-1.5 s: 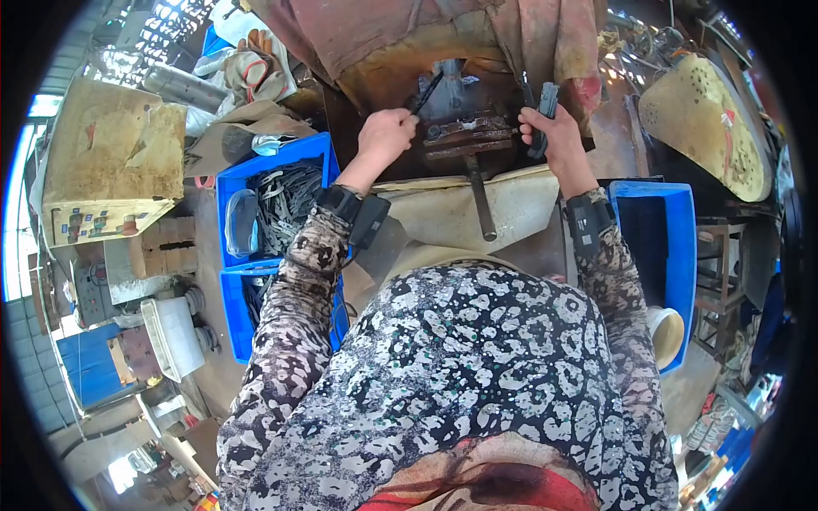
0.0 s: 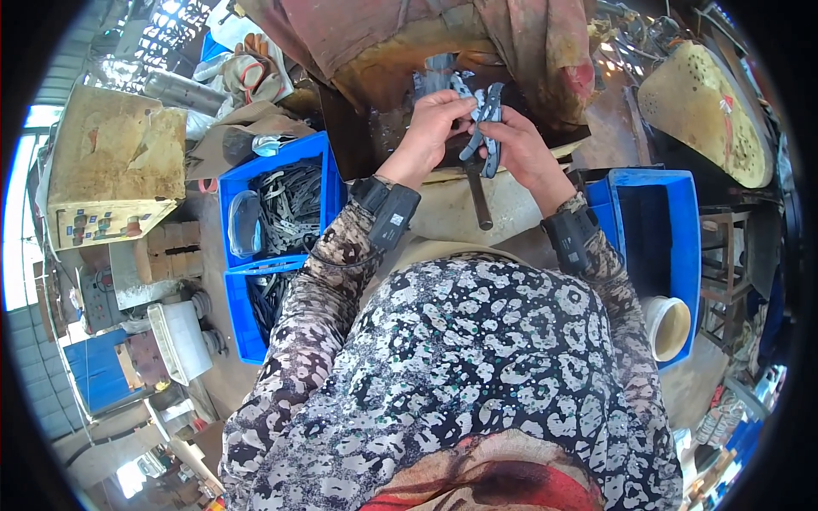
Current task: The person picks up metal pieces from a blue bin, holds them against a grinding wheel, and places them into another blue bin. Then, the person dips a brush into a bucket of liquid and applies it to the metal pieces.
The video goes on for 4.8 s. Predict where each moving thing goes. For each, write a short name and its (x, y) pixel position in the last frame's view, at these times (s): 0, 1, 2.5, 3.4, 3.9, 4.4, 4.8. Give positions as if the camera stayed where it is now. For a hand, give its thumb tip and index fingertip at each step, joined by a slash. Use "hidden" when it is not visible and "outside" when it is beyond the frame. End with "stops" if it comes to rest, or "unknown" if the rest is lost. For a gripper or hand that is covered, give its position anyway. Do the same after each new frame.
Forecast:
bundle of dark metal blades: (489, 125) (485, 115) (533, 86) (527, 94) stops
single dark metal blade: (465, 93) (438, 88) (428, 94) (454, 117) (450, 113) hidden hidden
rusty hinged grinding jig with lever handle: (469, 151) (469, 151) (469, 151) (469, 151) (462, 131) (449, 93) (451, 89)
left hand: (475, 103)/(472, 107) (435, 80)/(437, 86) (409, 107)/(421, 94) (418, 139)/(438, 121) (474, 196)/(487, 188) (450, 43)/(437, 33) (437, 23)/(429, 16)
right hand: (485, 125)/(477, 114) (477, 113)/(469, 106) (521, 95)/(524, 100) (516, 103)/(522, 108) stops

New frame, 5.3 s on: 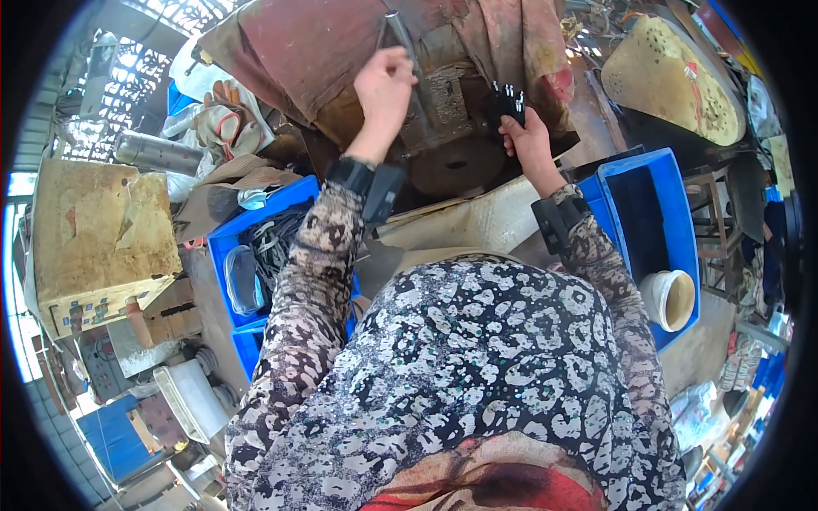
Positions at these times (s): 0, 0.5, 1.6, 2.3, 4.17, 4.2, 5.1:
bundle of dark metal blades: (509, 107) (520, 133) (544, 147) (585, 142) (590, 271) (589, 272) (626, 289)
single dark metal blade: hidden (489, 122) (508, 136) (531, 123) (506, 134) (507, 134) (466, 83)
left hand: (412, 65)/(409, 57) (498, 125)/(500, 128) (497, 119)/(499, 123) (539, 111)/(544, 124) (512, 145)/(513, 124) (511, 145)/(511, 121) (473, 96)/(474, 77)
right hand: (503, 117)/(507, 119) (509, 144)/(509, 139) (538, 136)/(529, 138) (571, 145)/(564, 142) (591, 271)/(587, 276) (591, 271)/(586, 276) (625, 298)/(622, 301)

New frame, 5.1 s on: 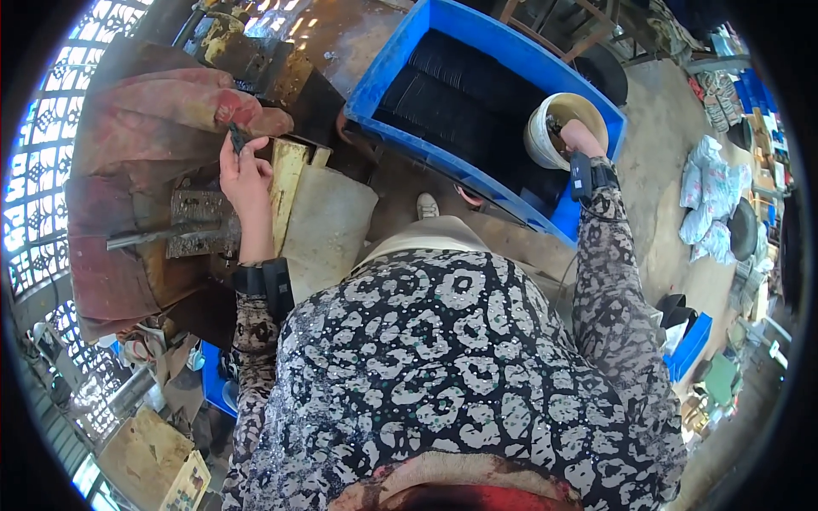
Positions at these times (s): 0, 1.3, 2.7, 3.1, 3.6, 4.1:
bundle of dark metal blades: (556, 130) (510, 90) (511, 74) hidden hidden hidden
single dark metal blade: (236, 142) (232, 155) hidden (220, 163) (220, 160) (217, 156)
left hand: (249, 146)/(239, 129) (248, 162)/(238, 146) unknown
right hand: (562, 138)/(563, 143) (505, 90)/(511, 94) (509, 67)/(535, 89) (517, 75)/(537, 95) (491, 85)/(527, 102) (491, 115)/(511, 101)

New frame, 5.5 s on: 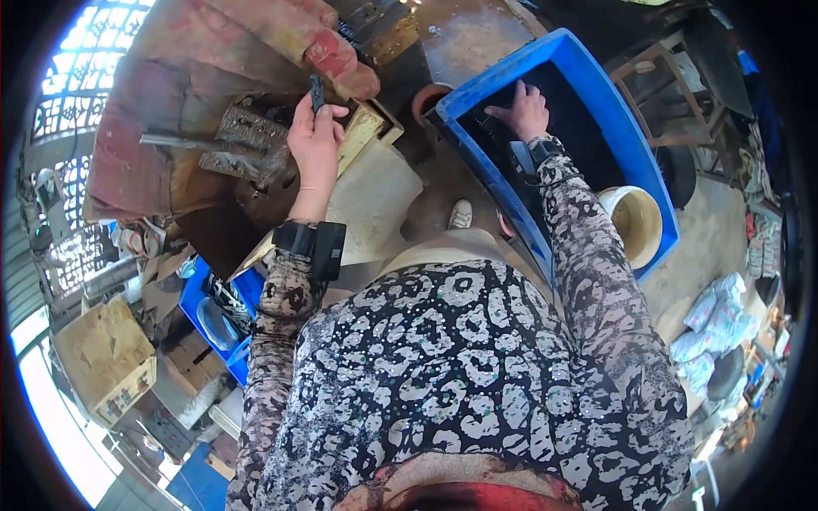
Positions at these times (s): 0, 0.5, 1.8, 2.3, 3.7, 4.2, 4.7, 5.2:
single dark metal blade: (317, 96) (316, 97) (318, 99) (266, 181) (339, 166) (327, 161) stops
rusty hinged grinding jig with lever handle: (249, 148) (249, 148) (249, 148) (249, 148) (331, 118) (320, 116) (314, 121) (314, 126)
left hand: (326, 109)/(325, 92) (328, 109)/(322, 94) (325, 106)/(321, 89) (271, 194)/(262, 178) (344, 185)/(337, 162) (336, 188)/(336, 165) (332, 187)/(342, 180) (335, 191)/(344, 182)
right hand: (492, 111)/(520, 84) (475, 118)/(511, 87) (494, 106)/(518, 105) (370, 52)/(389, 43) (256, 51)/(278, 40) (256, 53)/(281, 41) (248, 62)/(270, 49) (246, 64)/(266, 52)

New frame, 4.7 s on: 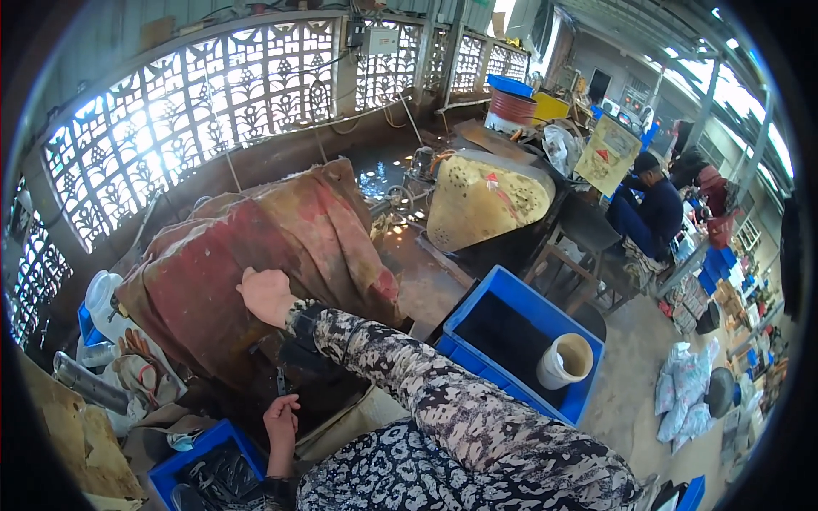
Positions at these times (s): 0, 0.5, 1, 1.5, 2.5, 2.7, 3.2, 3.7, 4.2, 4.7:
single dark metal blade: (281, 383) (283, 387) (289, 395) hidden hidden hidden (294, 392) stops
rusty hinged grinding jig with lever handle: (275, 350) (273, 357) (293, 359) (291, 359) (285, 360) (295, 356) (299, 349) (298, 355) stops
left hand: (287, 404)/(296, 399) (289, 408)/(297, 401) (292, 414)/(301, 406) (287, 417)/(294, 413) (299, 409)/(303, 401) (298, 416)/(303, 406) stops

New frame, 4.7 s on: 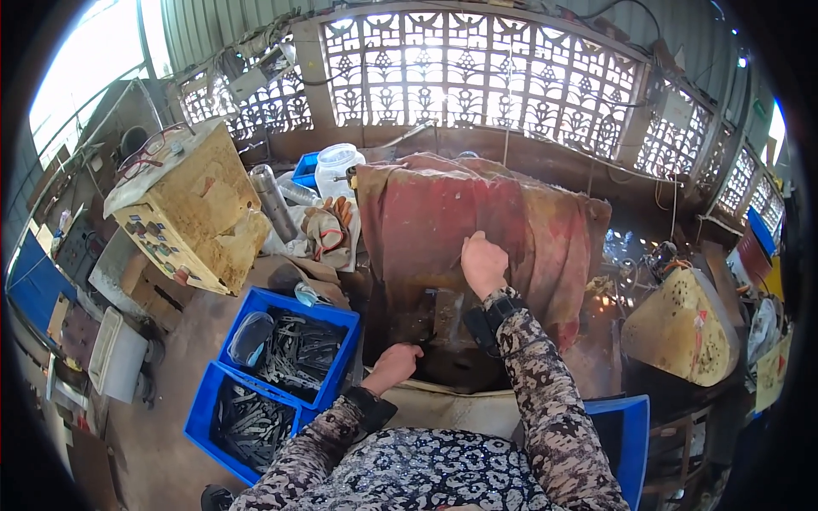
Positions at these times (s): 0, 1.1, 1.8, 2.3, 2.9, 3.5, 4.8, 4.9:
single dark metal blade: hidden hidden hidden (447, 323) (447, 323) (460, 343) (490, 348) (491, 348)
single dark metal blade: (426, 342) (428, 342) (426, 341) (413, 306) (429, 321) (446, 336) (453, 340) (453, 340)
rusty hinged grinding jig with lever handle: (455, 319) (460, 316) (459, 321) (453, 336) (457, 363) stops
left hand: (412, 358)/(420, 356) (413, 360)/(422, 358) (412, 358)/(421, 356) (403, 330)/(416, 319) (418, 341)/(417, 343) (437, 345)/(428, 346) (425, 340)/(443, 335) (425, 339)/(443, 335)
right hand: (467, 241)/(477, 247) (468, 238)/(482, 244) (468, 237)/(480, 240) (464, 336)/(474, 340) (446, 423)/(454, 417) (466, 344)/(471, 343) (495, 354)/(501, 357) (495, 354)/(501, 357)

